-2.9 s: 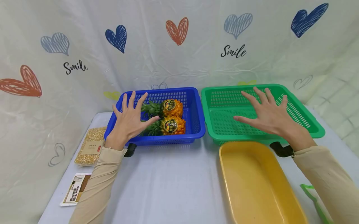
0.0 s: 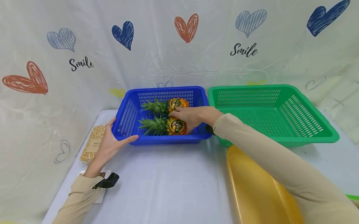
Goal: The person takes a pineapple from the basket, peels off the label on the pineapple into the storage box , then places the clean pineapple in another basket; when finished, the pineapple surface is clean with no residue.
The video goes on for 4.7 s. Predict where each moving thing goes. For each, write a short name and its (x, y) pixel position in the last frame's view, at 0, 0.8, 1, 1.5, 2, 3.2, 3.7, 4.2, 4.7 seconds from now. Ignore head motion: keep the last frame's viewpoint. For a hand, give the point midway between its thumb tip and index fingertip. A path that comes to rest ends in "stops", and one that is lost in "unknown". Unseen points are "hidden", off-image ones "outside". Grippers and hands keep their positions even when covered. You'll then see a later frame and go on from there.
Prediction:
pineapple: (168, 126) (169, 127) (169, 127) (170, 127) (170, 127) (177, 108) (175, 134) (187, 163) (190, 170)
round black and gold label: (177, 126) (178, 127) (178, 126) (179, 125) (179, 126) (189, 103) (193, 133) (201, 160) (202, 166)
right hand: (180, 125) (180, 126) (180, 126) (182, 125) (183, 127) (190, 109) (192, 136) (203, 164) (206, 171)

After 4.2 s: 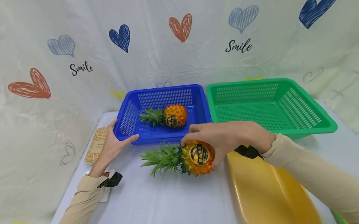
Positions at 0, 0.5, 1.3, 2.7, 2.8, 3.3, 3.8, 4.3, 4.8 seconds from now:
pineapple: (185, 159) (189, 165) (187, 164) (188, 164) (188, 164) (188, 162) stops
right hand: (201, 159) (205, 166) (202, 163) (202, 163) (202, 163) (202, 161) (202, 152) (200, 159) (200, 161)

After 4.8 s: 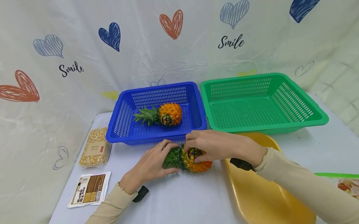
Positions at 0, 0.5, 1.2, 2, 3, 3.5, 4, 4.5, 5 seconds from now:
round black and gold label: (195, 155) (196, 158) (235, 163) (239, 165) (243, 172) (241, 172) stops
right hand: (196, 159) (197, 160) (239, 163) (244, 167) (245, 170) (245, 171) (245, 172) (245, 163) (223, 154)

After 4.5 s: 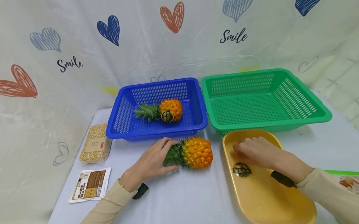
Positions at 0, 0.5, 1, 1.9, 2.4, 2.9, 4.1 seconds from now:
pineapple: (187, 153) (188, 154) (188, 155) (187, 156) (187, 157) (187, 156) (265, 106)
left hand: (185, 156) (185, 157) (185, 158) (184, 158) (184, 158) (185, 158) (198, 143)
right hand: (246, 160) (224, 152) (201, 156) (199, 157) (199, 158) (200, 158) (284, 110)

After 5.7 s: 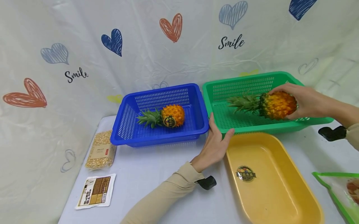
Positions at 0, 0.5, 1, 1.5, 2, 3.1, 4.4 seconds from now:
right hand: (284, 107) (278, 109) (278, 110) (279, 110) (278, 110) (260, 108) (191, 109)

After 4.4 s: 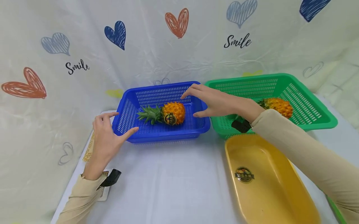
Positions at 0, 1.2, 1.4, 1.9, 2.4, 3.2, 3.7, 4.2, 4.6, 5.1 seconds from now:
pineapple: (165, 114) (164, 114) (164, 114) (163, 115) (165, 116) (164, 108) (156, 100) (175, 148) (189, 163) (192, 171)
round black and gold label: (170, 119) (170, 119) (170, 119) (170, 119) (171, 120) (172, 115) (168, 112) (191, 158) (205, 172) (205, 179)
right hand: (193, 108) (176, 113) (174, 113) (174, 114) (175, 115) (176, 110) (172, 105) (193, 146) (206, 162) (209, 170)

